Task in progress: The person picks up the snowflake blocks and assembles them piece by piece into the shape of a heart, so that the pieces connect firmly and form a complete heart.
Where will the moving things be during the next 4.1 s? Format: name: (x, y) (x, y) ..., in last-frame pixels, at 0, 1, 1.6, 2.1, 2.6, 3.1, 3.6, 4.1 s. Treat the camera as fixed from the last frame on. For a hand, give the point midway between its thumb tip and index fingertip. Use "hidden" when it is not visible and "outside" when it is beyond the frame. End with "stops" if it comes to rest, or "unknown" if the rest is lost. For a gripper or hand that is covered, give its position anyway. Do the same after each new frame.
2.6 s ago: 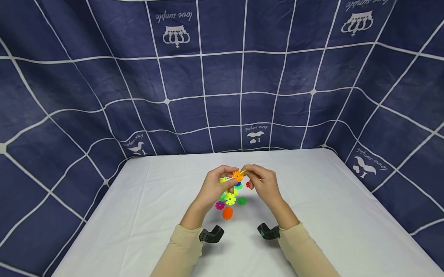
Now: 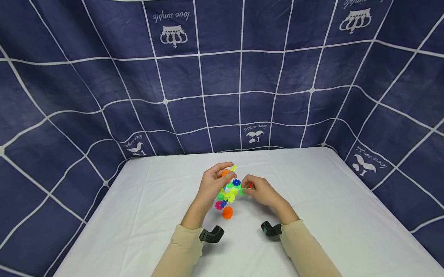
yellow snowflake block: (232, 168) (236, 172) (236, 174) (235, 175) (236, 174) (229, 169) (223, 168) (223, 168)
green snowflake block: (242, 192) (246, 169) (243, 170) (240, 171) (241, 168) (234, 164) (226, 161) (226, 162)
left hand: (231, 170) (236, 175) (237, 178) (236, 177) (236, 177) (230, 171) (224, 168) (224, 168)
right hand: (241, 192) (245, 167) (241, 170) (239, 172) (239, 168) (239, 171) (230, 206) (226, 218)

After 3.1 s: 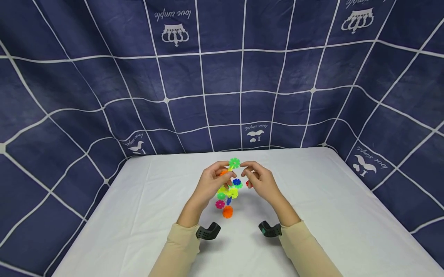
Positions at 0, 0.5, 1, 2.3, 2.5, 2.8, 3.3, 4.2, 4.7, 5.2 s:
multicolored snowflake block chain: (223, 189) (219, 189) (218, 189) (221, 192) (221, 194) (222, 196) (222, 197) (221, 199) stops
green snowflake block: (234, 163) (227, 161) (227, 161) (233, 165) (234, 167) (236, 169) (238, 172) stops
orange snowflake block: (227, 213) (227, 213) (227, 213) (243, 180) (244, 173) (247, 167) (246, 166) (244, 169) stops
left hand: (230, 170) (225, 167) (225, 168) (229, 166) (230, 167) (234, 170) (237, 174) stops
right hand: (240, 170) (230, 205) (226, 217) (239, 179) (243, 173) (246, 166) (246, 166) (242, 170) stops

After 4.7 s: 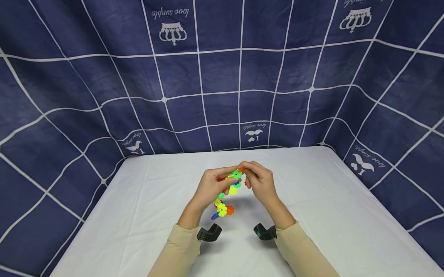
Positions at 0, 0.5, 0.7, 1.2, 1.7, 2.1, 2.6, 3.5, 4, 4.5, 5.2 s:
multicolored snowflake block chain: (219, 199) (218, 200) (218, 199) (218, 194) (216, 193) (216, 193) (216, 194) (221, 196) (222, 197) (221, 198) (220, 190)
green snowflake block: (237, 175) (236, 174) (233, 172) (221, 165) (217, 165) (220, 168) (221, 169) (225, 173) stops
orange snowflake block: (241, 168) (241, 169) (240, 167) (223, 158) (220, 157) (221, 158) (222, 160) (232, 167) (237, 171) (235, 172) (230, 167)
orange snowflake block: (230, 210) (230, 210) (230, 210) (230, 210) (228, 210) (230, 211) (236, 199) (246, 164) (242, 167) (238, 168) (232, 160)
left hand: (236, 175) (235, 176) (233, 174) (221, 166) (220, 162) (221, 159) (222, 161) (233, 171) (238, 174) (237, 175) (231, 169)
right hand: (238, 171) (239, 169) (239, 167) (229, 189) (229, 213) (229, 213) (231, 200) (245, 163) (240, 166) stops

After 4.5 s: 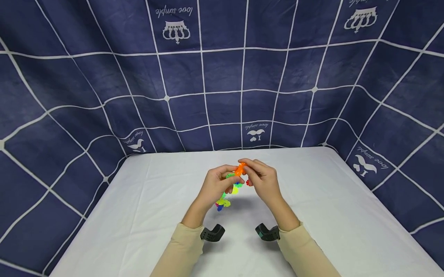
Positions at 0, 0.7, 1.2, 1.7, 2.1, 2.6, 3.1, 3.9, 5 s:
multicolored snowflake block chain: (223, 198) (222, 190) (220, 187) (219, 186) (219, 186) (218, 186) (217, 186) (219, 192) (221, 201)
green snowflake block: (230, 175) (229, 174) (226, 173) (225, 172) (225, 172) (225, 172) (222, 171) (223, 179) hidden
orange snowflake block: (237, 172) (232, 167) (227, 164) (226, 164) (226, 164) (225, 164) (224, 163) (226, 170) (235, 175)
orange snowflake block: (241, 168) (235, 160) (230, 157) (229, 156) (229, 156) (228, 156) (226, 155) (229, 163) (241, 173)
magenta snowflake block: (219, 204) (219, 204) (219, 204) (219, 204) (221, 206) (227, 209) (236, 200) (246, 171) (245, 166)
left hand: (239, 175) (233, 169) (227, 166) (226, 165) (225, 165) (225, 165) (223, 163) (225, 162) (240, 174)
right hand: (239, 166) (242, 166) (227, 200) (222, 212) (222, 211) (222, 211) (228, 207) (244, 171) (243, 167)

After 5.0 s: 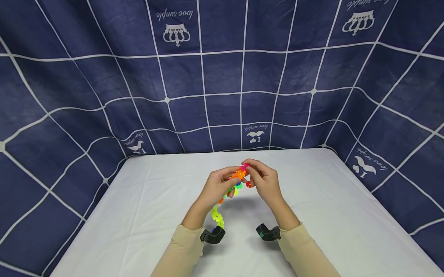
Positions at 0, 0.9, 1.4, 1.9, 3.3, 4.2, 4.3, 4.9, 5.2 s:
multicolored snowflake block chain: (221, 202) (224, 202) (238, 181) (234, 167) (239, 181) (250, 171) (253, 171) (257, 172) (258, 173)
yellow snowflake block: hidden hidden (244, 175) (243, 166) hidden hidden hidden hidden hidden
green snowflake block: hidden hidden (250, 170) (251, 163) (255, 192) (256, 189) (257, 190) (261, 192) (264, 192)
orange snowflake block: (234, 176) (248, 169) (256, 165) (258, 162) hidden hidden hidden hidden hidden
orange snowflake block: (241, 174) (241, 177) (262, 160) (265, 160) (262, 200) (256, 199) (259, 199) (265, 199) (267, 199)
magenta snowflake block: (245, 167) (249, 169) (271, 156) (275, 159) (266, 205) (256, 205) (260, 204) (265, 205) (267, 204)
left hand: (240, 175) (241, 175) (236, 185) (224, 171) (233, 178) (232, 171) (233, 171) (228, 180) (222, 192)
right hand: (242, 168) (242, 173) (265, 159) (270, 160) (237, 180) (244, 169) (240, 171) (242, 171) (244, 172)

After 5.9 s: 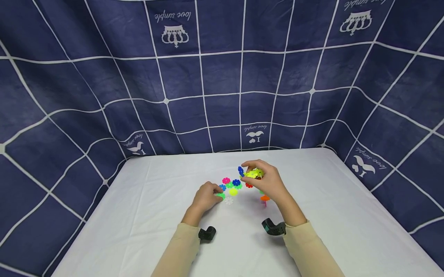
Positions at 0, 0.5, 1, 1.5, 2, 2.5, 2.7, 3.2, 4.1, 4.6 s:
orange snowflake block: (265, 199) (265, 199) (267, 199) (267, 200) hidden hidden hidden hidden (251, 204) (250, 204)
magenta snowflake block: (265, 204) (265, 205) (266, 205) (268, 205) (270, 206) (270, 207) (269, 206) (268, 205) (249, 211) (248, 212)
green snowflake block: (221, 195) (221, 195) (226, 177) (227, 170) (231, 172) (233, 173) (233, 174) (233, 174) (245, 159) (248, 156)
left hand: (219, 199) (218, 198) (223, 179) (227, 170) (230, 172) (231, 174) (232, 174) (232, 175) (226, 181) (228, 201)
right hand: (240, 174) (238, 174) (240, 174) (236, 177) (235, 178) (235, 179) (235, 179) (234, 180) (244, 167) (247, 164)

